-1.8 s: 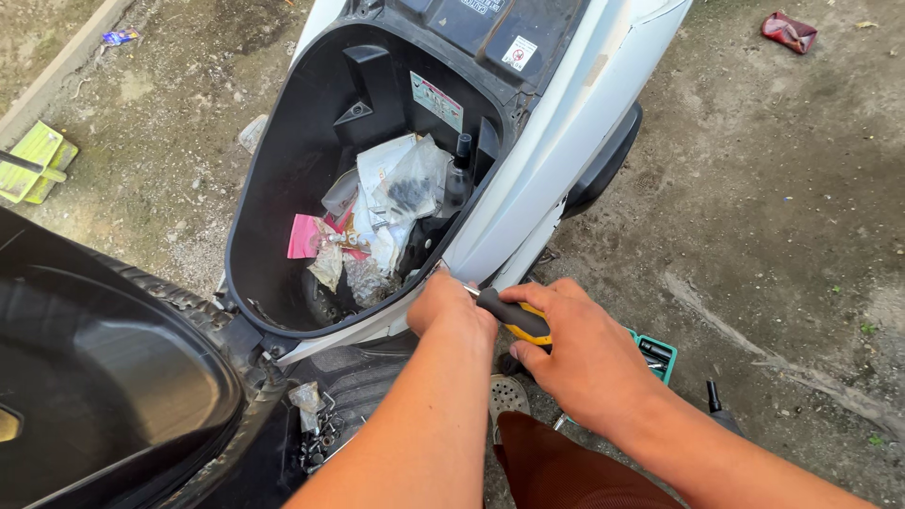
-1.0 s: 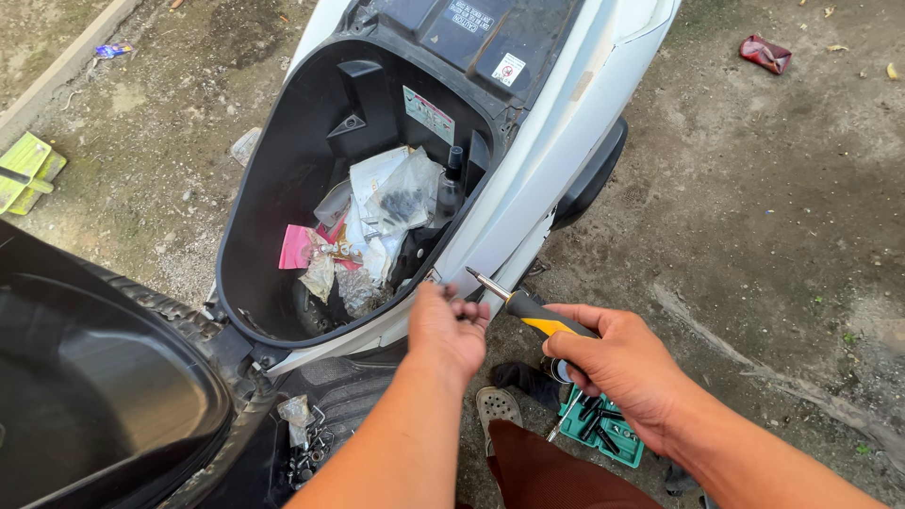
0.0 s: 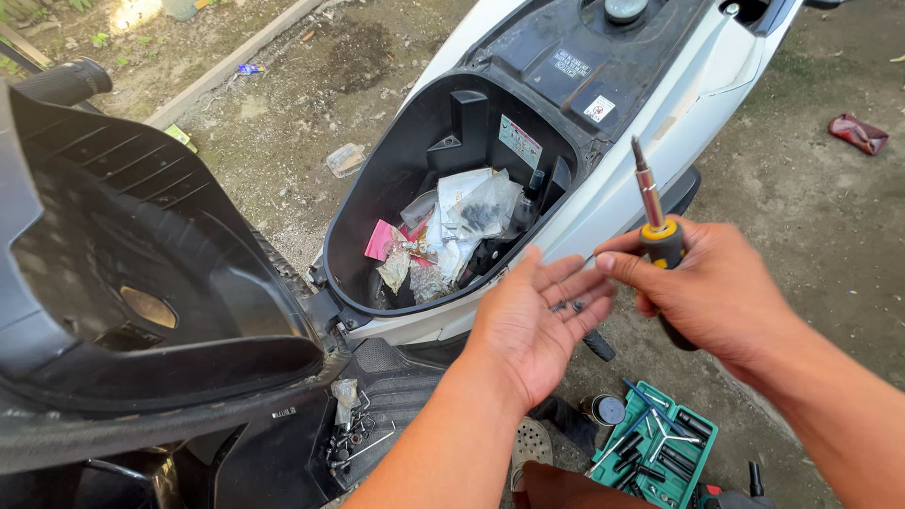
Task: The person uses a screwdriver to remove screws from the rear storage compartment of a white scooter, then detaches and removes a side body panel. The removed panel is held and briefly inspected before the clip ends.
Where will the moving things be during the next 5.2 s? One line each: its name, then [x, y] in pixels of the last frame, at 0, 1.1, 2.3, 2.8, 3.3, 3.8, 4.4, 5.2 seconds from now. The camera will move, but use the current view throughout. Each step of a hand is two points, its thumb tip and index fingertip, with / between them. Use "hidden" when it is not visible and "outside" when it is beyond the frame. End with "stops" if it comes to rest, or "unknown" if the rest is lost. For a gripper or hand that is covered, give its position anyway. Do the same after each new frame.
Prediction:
black and yellow screwdriver: [662, 246] [689, 218] [644, 250] [649, 241] [667, 246] outside outside outside
handful of small dark screws: [567, 304] [578, 267] [557, 274] [549, 275] [531, 303] [485, 508] outside outside
left hand: [530, 248]/[584, 261] [574, 249]/[598, 196] [516, 220]/[572, 188] [474, 215]/[555, 192] [506, 279]/[504, 200] outside/[440, 358] outside outside
right hand: [606, 262]/[609, 257] [629, 259]/[623, 242] [573, 295]/[554, 271] [583, 286]/[562, 252] [592, 283]/[588, 268] outside/[520, 497] outside outside

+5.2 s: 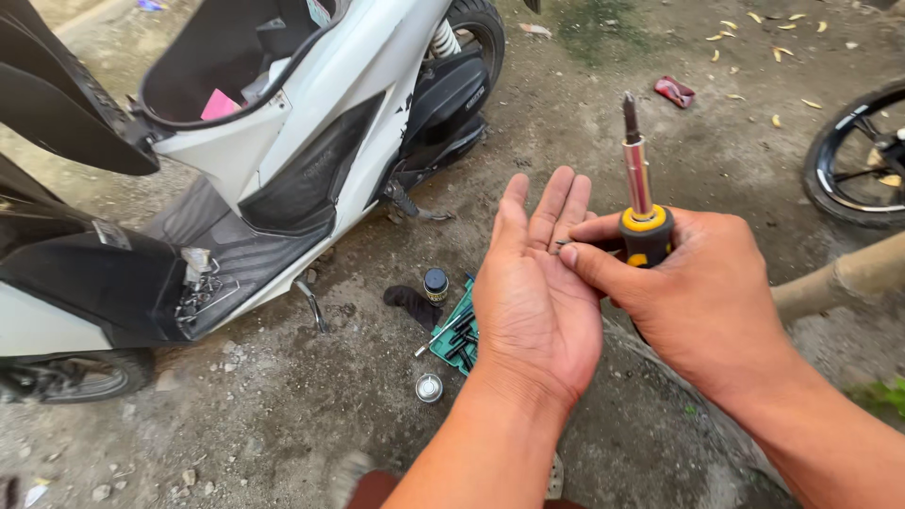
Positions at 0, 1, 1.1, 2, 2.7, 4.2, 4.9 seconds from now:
black and yellow screwdriver: [646, 235] outside outside outside outside outside outside
handful of small dark screws: [561, 245] outside outside outside outside outside hidden
left hand: [500, 192]/[522, 171] outside outside outside outside outside [207, 65]/[200, 68]
right hand: [574, 253]/[578, 235] outside outside outside outside outside outside/[138, 4]

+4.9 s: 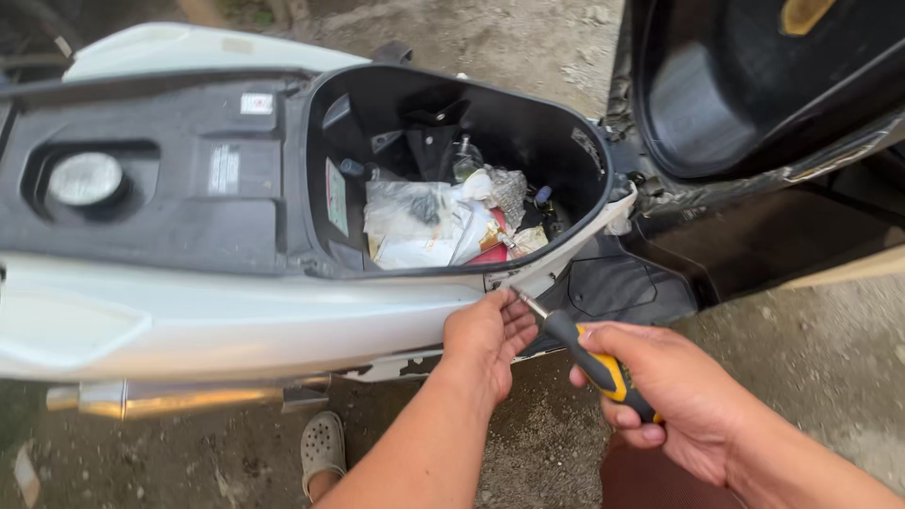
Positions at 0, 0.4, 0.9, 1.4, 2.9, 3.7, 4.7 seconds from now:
black and yellow screwdriver: [580, 348] [563, 350] [561, 349] [567, 346] [549, 334] [552, 356] [567, 334]
left hand: [505, 290]/[518, 297] [499, 296]/[508, 301] [500, 291]/[508, 299] [503, 292]/[509, 299] [482, 285]/[507, 293] [513, 293]/[514, 286] [523, 294]/[509, 285]
right hand: [591, 329]/[573, 338] [569, 331]/[560, 361] [572, 329]/[564, 368] [578, 328]/[564, 365] [548, 363]/[543, 332] [561, 358]/[558, 345] [557, 343]/[571, 324]

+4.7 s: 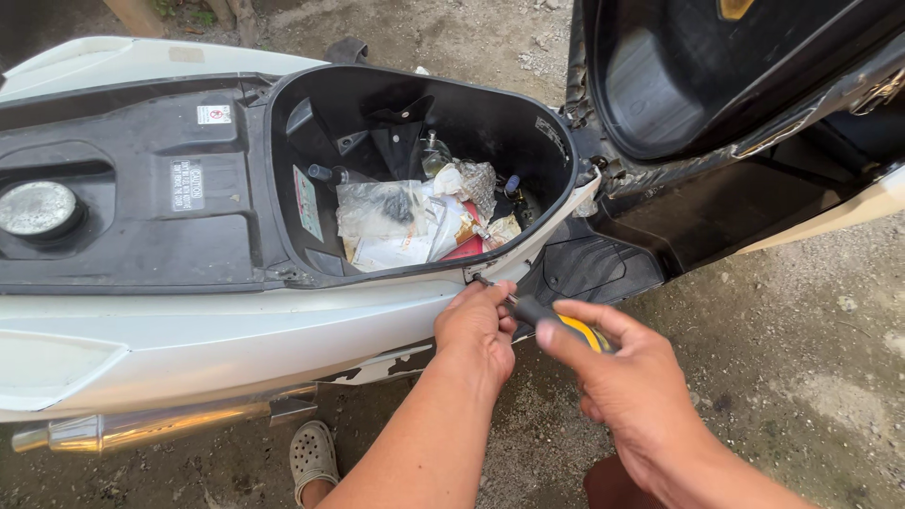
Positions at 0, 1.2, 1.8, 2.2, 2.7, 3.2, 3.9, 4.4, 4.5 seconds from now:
left hand: [503, 284]/[489, 277] [510, 281]/[485, 279] [506, 274]/[487, 277] [501, 277]/[496, 272] [494, 275]/[494, 276] [500, 278]/[484, 279] [495, 274]/[498, 276] [482, 271]/[486, 275] [480, 272]/[484, 275]
right hand: [541, 328]/[552, 310] [536, 339]/[539, 298] [545, 345]/[549, 305] [585, 308]/[551, 347] [633, 297]/[594, 326] [554, 336]/[557, 312] [556, 345]/[549, 304] [571, 341]/[570, 299] [558, 347]/[555, 297]

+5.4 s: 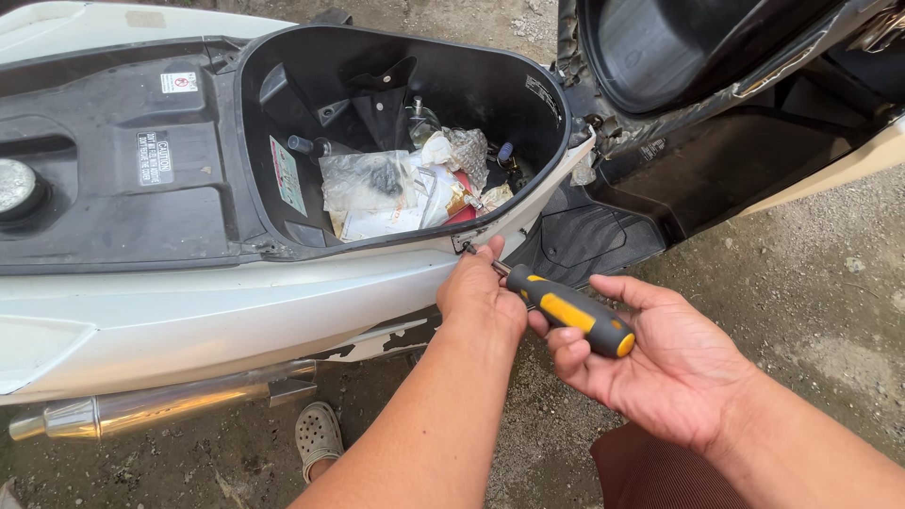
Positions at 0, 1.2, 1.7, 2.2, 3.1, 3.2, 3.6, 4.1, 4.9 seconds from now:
black and yellow screwdriver: [553, 303] [541, 307] [546, 320] [572, 314] [553, 158] [531, 130] [340, 106] outside outside
handful of small dark screws: hidden hidden hidden hidden [470, 223] [444, 205] [298, 175] outside outside
left hand: [482, 247]/[480, 242] [472, 243]/[472, 248] [469, 247]/[476, 245] [483, 261]/[484, 262] [474, 159]/[498, 173] [415, 143]/[461, 150] [204, 137]/[287, 101] outside outside
right hand: [593, 280]/[538, 312] [543, 296]/[533, 302] [546, 304]/[556, 346] [563, 299]/[562, 330] [499, 169]/[503, 172] [473, 137]/[480, 142] [293, 147]/[307, 150] outside outside

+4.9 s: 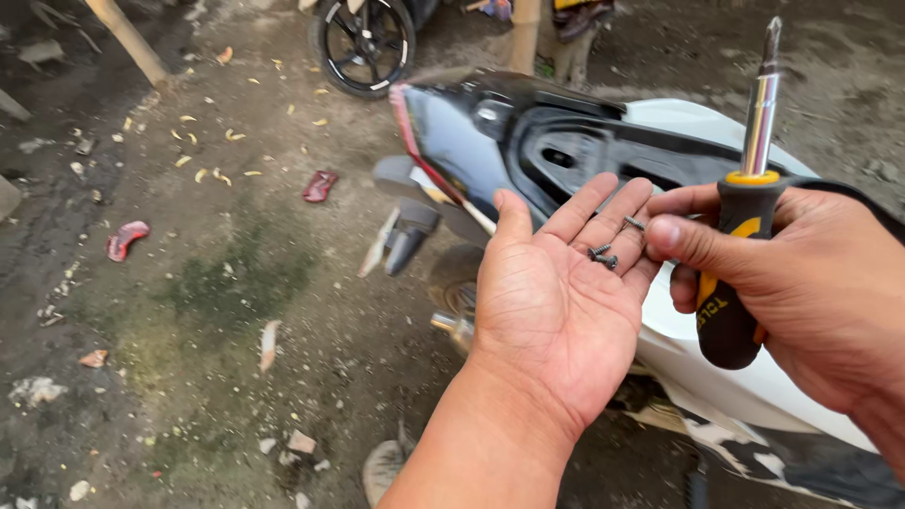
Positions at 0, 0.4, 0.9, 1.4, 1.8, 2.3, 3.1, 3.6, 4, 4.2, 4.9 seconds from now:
black and yellow screwdriver: [745, 209] [365, 121] [236, 57] outside outside outside [659, 80] [626, 204] [611, 207] [626, 206] [630, 207]
handful of small dark screws: [604, 256] [273, 153] [169, 81] [328, 2] outside hidden hidden hidden hidden hidden hidden
silver Y-shaped socket wrench: hidden hidden hidden hidden hidden [630, 199] [630, 199] [633, 208] [634, 211] [656, 209] [654, 207]
left hand: [496, 190]/[613, 177] [171, 93]/[290, 80] [88, 38]/[183, 35] outside outside outside [663, 78]/[658, 87] [629, 190]/[622, 196] [623, 201]/[624, 202] [642, 198]/[644, 201] [639, 196]/[632, 206]
right hand: [660, 224]/[656, 212] [316, 141]/[335, 140] [201, 68]/[221, 83] outside outside outside [670, 69]/[665, 79] [635, 196]/[632, 201] [621, 201]/[618, 205] [635, 198]/[631, 202] [633, 198]/[630, 202]

